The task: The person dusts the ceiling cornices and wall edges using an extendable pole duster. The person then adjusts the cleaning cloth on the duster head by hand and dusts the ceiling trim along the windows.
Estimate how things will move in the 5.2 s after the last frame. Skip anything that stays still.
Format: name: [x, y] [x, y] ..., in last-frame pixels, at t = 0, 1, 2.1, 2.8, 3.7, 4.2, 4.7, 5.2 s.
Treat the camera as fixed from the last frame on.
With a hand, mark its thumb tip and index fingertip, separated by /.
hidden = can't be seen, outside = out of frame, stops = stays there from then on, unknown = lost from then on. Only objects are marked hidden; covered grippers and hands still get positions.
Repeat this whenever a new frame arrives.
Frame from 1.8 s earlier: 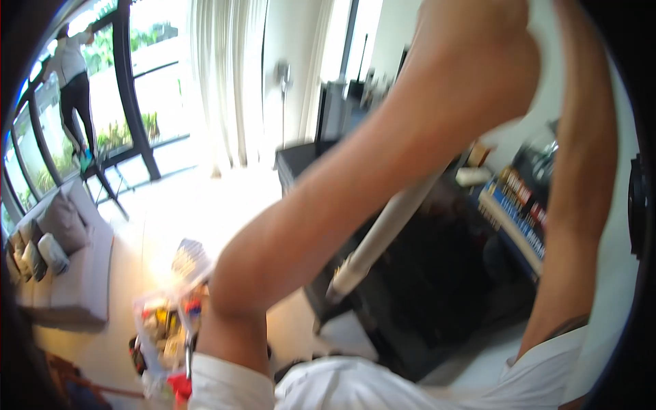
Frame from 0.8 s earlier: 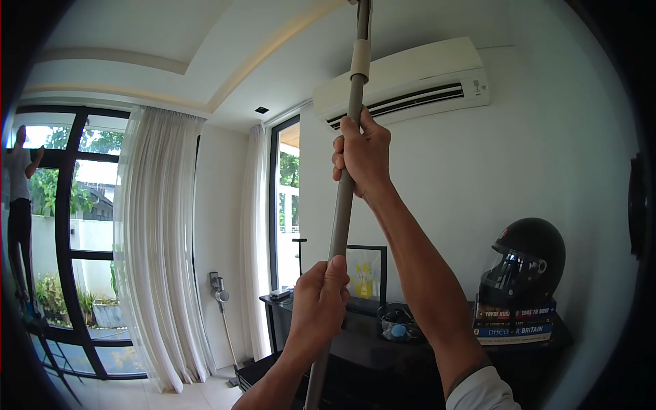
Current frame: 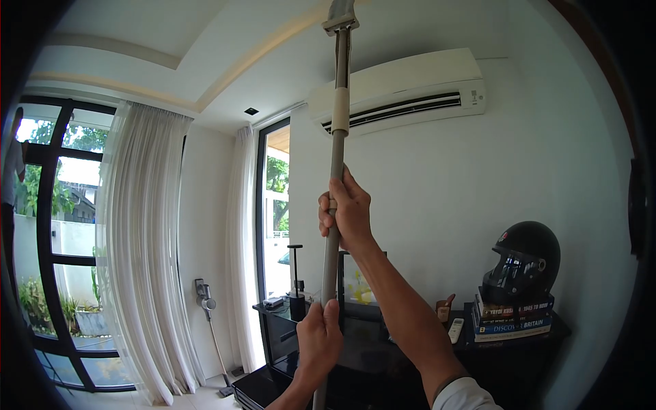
extendable pole duster with gray cloth pad: [337, 169] [277, 363] [118, 322] [124, 296] [127, 352] [131, 365] [119, 336] [114, 338]
left hand: [332, 300]/[330, 320] outside [135, 336]/[129, 332] [137, 332]/[133, 329] [119, 386]/[120, 386] [119, 398]/[115, 395] [136, 328]/[132, 329] [129, 328]/[124, 329]
right hand: [333, 179]/[328, 165] [273, 315]/[253, 330] [157, 377]/[157, 388] [119, 299]/[121, 301] [144, 309]/[144, 313] [142, 326]/[143, 330] [140, 326]/[142, 330] [134, 327]/[136, 332]

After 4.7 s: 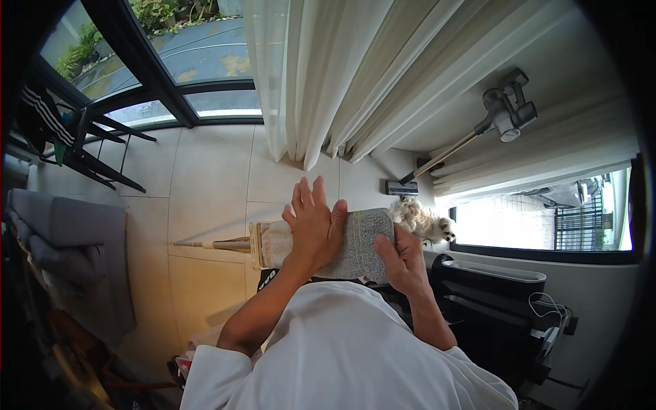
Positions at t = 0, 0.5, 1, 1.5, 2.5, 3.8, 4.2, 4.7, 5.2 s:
extendable pole duster with gray cloth pad: [272, 246] [250, 245] [233, 236] [228, 226] [210, 227] [520, 112] [450, 349] [391, 385] outside
left hand: [357, 210]/[333, 179] [325, 204]/[299, 175] [331, 197]/[331, 184] [309, 184]/[306, 191] [294, 200]/[264, 158] [610, 179]/[555, 178] outside outside outside/[421, 398]
right hand: [380, 235]/[376, 241] [352, 231]/[348, 235] [332, 225]/[330, 225] [324, 215]/[323, 215] [314, 203]/[313, 202] [321, 196]/[317, 199] [388, 293]/[390, 293] [358, 324]/[361, 322] outside

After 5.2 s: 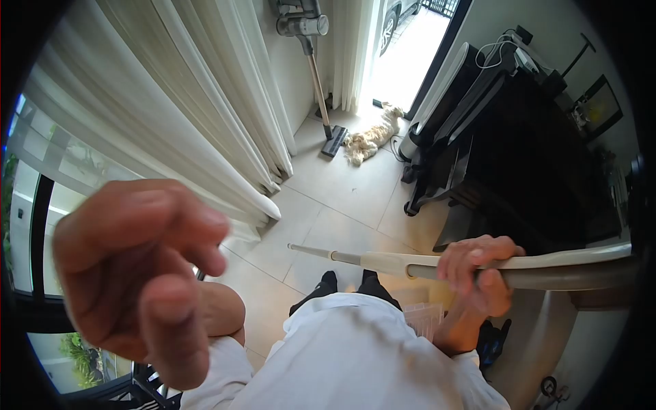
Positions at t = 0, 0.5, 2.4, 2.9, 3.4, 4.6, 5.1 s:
extendable pole duster with gray cloth pad: [502, 272] [466, 292] hidden hidden hidden hidden hidden
left hand: [203, 282]/[181, 190] [79, 274]/[52, 162] unknown

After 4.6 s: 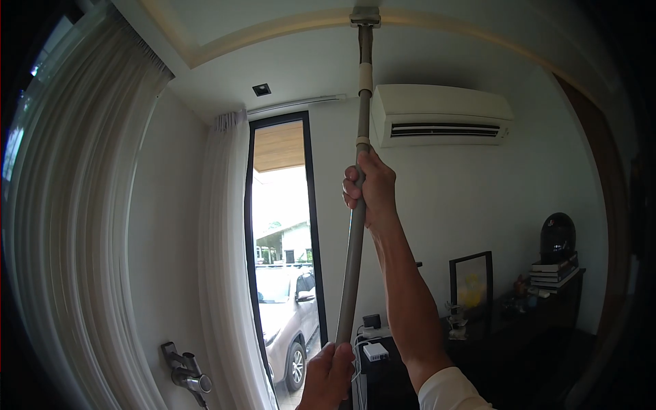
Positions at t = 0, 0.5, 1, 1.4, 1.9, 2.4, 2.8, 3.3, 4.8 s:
extendable pole duster with gray cloth pad: [364, 133] [352, 294] [356, 237] [358, 185] [345, 187] [351, 182] [338, 185] [293, 190] hidden
left hand: [342, 342]/[348, 360] [353, 337]/[361, 350] unknown
right hand: [361, 152]/[356, 156] [358, 149]/[347, 147] unknown

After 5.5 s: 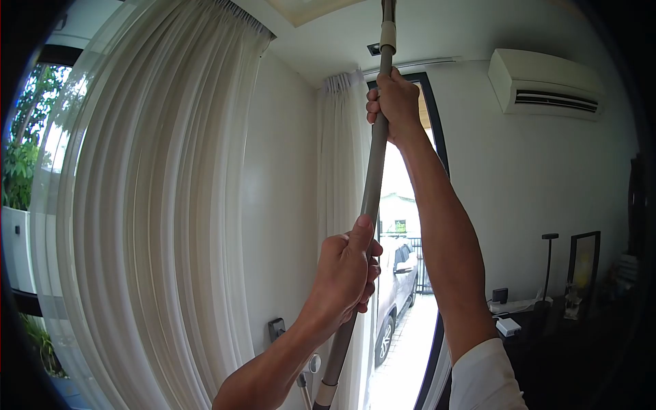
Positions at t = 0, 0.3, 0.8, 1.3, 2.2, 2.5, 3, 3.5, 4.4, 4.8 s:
extendable pole duster with gray cloth pad: [378, 149] [363, 152] [331, 163] [311, 165] [295, 170] [294, 173] [294, 178] [297, 177] [275, 272] [270, 296]
left hand: [366, 212]/[376, 258] [350, 219]/[363, 260] [318, 224]/[332, 261] [298, 229]/[313, 262] [283, 238]/[300, 268] [284, 241]/[299, 271] [285, 255]/[301, 283] [289, 250]/[305, 279] unknown
right hand: [382, 80]/[377, 81] [362, 88]/[358, 88] [333, 101]/[332, 105] [312, 111]/[310, 110] [295, 127]/[293, 122] [293, 130]/[290, 126] [293, 144]/[291, 135] [295, 139]/[292, 130] unknown

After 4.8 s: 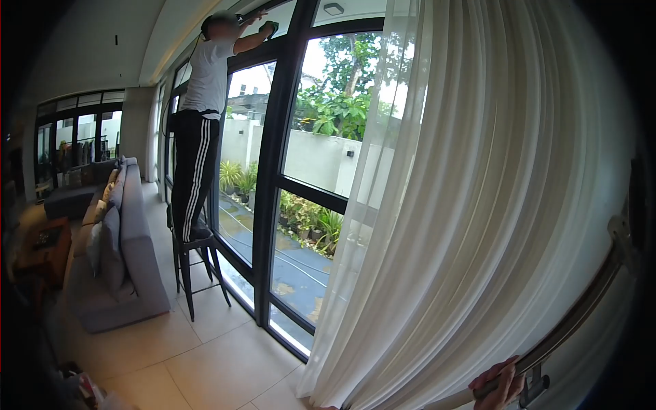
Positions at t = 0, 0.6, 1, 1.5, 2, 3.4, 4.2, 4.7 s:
extendable pole duster with gray cloth pad: [564, 328] [426, 312] [348, 345] outside outside outside outside [341, 406]
left hand: outside/[338, 409] [388, 383]/[376, 366] [288, 397]/[285, 382] outside/[251, 406] outside [342, 394]/[350, 381] [344, 391]/[349, 386] outside/[364, 374]
right hand: [502, 372]/[491, 372] [332, 408]/[337, 402] [346, 405]/[372, 368] outside/[350, 383] outside/[361, 363] outside/[357, 367] outside/[358, 362] outside/[345, 376]

